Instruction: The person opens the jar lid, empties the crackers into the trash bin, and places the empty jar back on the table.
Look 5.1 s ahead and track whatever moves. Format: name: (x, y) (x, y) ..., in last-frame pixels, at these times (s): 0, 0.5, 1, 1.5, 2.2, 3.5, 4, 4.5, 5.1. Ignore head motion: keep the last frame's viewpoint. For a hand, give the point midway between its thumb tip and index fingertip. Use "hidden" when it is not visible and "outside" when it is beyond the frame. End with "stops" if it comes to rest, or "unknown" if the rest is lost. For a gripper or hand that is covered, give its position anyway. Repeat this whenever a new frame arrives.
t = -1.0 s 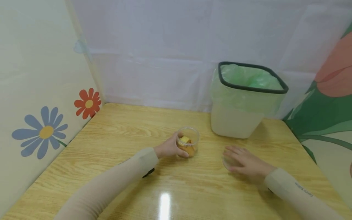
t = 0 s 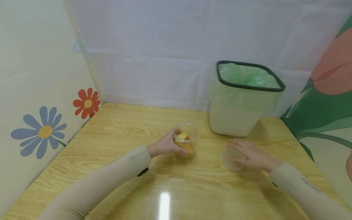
clear plastic jar: (185, 138) (185, 137) (184, 136) (184, 136) (183, 130) (179, 123) (178, 120) (179, 118) (179, 115)
bunch of yellow crackers: (185, 142) (184, 141) (184, 140) (184, 140) (183, 136) (178, 128) (177, 125) (178, 123) (178, 119)
left hand: (178, 140) (178, 139) (178, 139) (178, 139) (179, 135) (172, 125) (170, 122) (171, 121) (171, 118)
right hand: (223, 153) (224, 151) (225, 150) (227, 148) (229, 142) (242, 120) (247, 113) (252, 103) (259, 94)

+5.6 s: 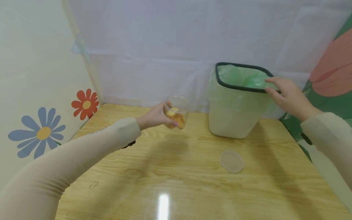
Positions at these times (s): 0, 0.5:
right hand: (259, 84) (262, 73)

